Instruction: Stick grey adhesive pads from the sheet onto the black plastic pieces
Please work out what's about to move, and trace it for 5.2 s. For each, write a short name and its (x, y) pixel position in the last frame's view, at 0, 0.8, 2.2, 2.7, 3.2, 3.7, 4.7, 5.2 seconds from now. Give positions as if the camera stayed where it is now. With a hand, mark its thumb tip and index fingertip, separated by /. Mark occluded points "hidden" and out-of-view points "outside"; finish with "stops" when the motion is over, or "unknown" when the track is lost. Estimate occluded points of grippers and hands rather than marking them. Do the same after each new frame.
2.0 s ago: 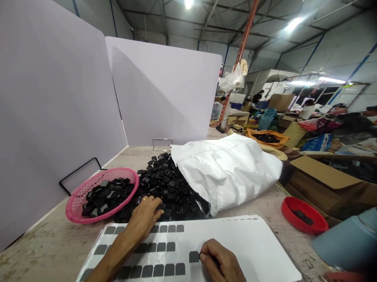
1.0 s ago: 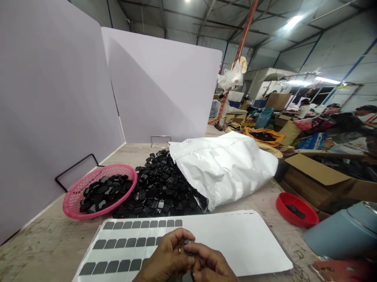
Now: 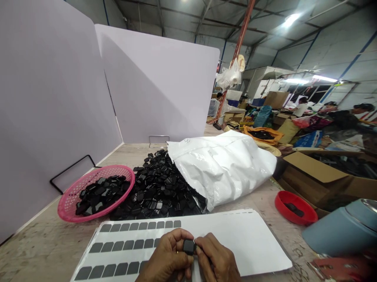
small metal blade tool: (196, 247) (186, 259) hidden (197, 257) (205, 244) (197, 248) (193, 248) hidden
black plastic piece: hidden hidden hidden (164, 200) (183, 242) (188, 247) hidden hidden
grey adhesive pad: (178, 262) (178, 262) hidden (189, 259) (197, 241) (188, 246) hidden hidden
left hand: (190, 263)/(192, 241) (185, 238)/(183, 243) (165, 210)/(166, 210) (169, 200)/(164, 205) (189, 253)/(188, 235) (194, 262)/(194, 240) (174, 225)/(178, 227) (182, 253)/(187, 260)
right hand: (201, 249)/(194, 250) (198, 264)/(189, 262) unknown

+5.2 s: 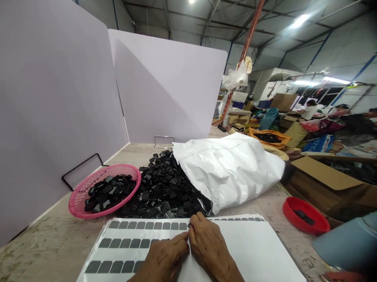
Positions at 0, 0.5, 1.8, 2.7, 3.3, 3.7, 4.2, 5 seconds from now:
small metal blade tool: hidden hidden (208, 243) (204, 247) (201, 251) (200, 253) hidden hidden
black plastic piece: hidden hidden hidden (189, 246) (193, 249) (193, 251) stops
grey adhesive pad: (183, 226) (183, 226) (201, 242) (196, 245) (194, 248) (193, 250) stops
right hand: (197, 226)/(190, 230) (193, 223)/(189, 227) (211, 241)/(211, 250) (207, 248)/(202, 251) (206, 252)/(200, 254) (206, 253)/(200, 260) stops

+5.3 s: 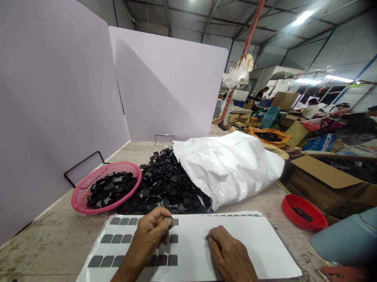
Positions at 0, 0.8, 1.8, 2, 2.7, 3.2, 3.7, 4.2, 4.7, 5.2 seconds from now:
small metal blade tool: (208, 238) hidden (201, 252) (203, 247) (195, 252) (200, 258) (204, 243) (201, 243) (192, 248) (183, 252)
black plastic piece: hidden hidden hidden hidden (190, 230) (191, 235) (192, 239) (194, 241) (193, 246) hidden
grey adhesive pad: (174, 239) hidden (195, 251) (197, 248) (188, 253) (193, 259) (197, 243) (194, 241) (193, 245) hidden
left hand: (175, 221)/(174, 223) (177, 223)/(175, 226) (185, 209)/(185, 210) (182, 198)/(177, 201) (190, 228)/(189, 224) (190, 232)/(193, 225) (193, 253)/(196, 231) (194, 257)/(199, 235) (193, 236)/(191, 238) (179, 225)/(179, 228)
right hand: (211, 240)/(207, 246) (184, 242)/(178, 241) (205, 248)/(206, 256) (207, 244)/(207, 254) (195, 248)/(188, 228) (201, 254)/(192, 237) (209, 244)/(202, 234) (207, 244)/(199, 247) (203, 248)/(196, 254) (192, 255)/(185, 253)

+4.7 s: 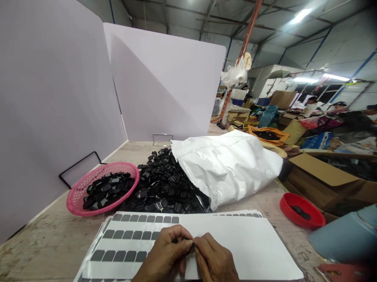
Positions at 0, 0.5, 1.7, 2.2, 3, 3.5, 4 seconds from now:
small metal blade tool: (191, 249) (182, 253) hidden hidden (197, 267) (201, 245) (199, 248)
grey adhesive pad: (172, 258) (172, 258) hidden hidden (190, 271) (193, 246) (192, 247)
left hand: (192, 237)/(190, 239) (177, 226)/(177, 229) (119, 173)/(115, 168) (152, 198)/(156, 200) (190, 250)/(191, 235) (193, 264)/(192, 240) (193, 265)/(193, 242)
right hand: (202, 249)/(195, 255) (191, 256)/(184, 254) unknown

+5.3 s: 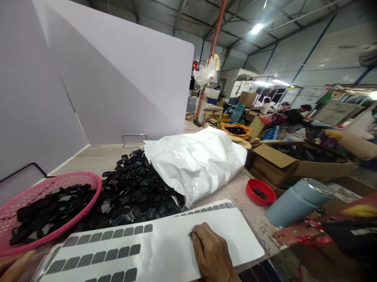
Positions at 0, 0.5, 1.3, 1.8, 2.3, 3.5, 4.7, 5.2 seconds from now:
small metal blade tool: (191, 234) (197, 227) (168, 231) (157, 230) hidden hidden hidden hidden
right hand: (199, 234)/(192, 239) (203, 227)/(199, 233) (176, 230)/(172, 240) (164, 228)/(158, 236) (163, 228)/(161, 236) (160, 230)/(158, 237) unknown

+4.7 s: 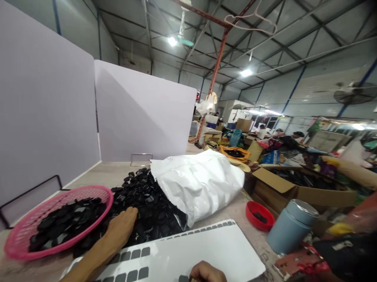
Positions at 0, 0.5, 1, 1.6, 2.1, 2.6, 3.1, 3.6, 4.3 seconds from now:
small metal blade tool: hidden hidden hidden (186, 281) outside (186, 280) outside (180, 279) outside
black plastic piece: hidden (165, 258) (174, 277) outside outside (177, 280) outside hidden hidden
left hand: (133, 216)/(138, 218) (163, 244)/(161, 249) outside outside/(182, 277) outside/(185, 278) outside/(183, 275) outside/(182, 276) (162, 265)/(160, 277) (155, 250)/(154, 260)

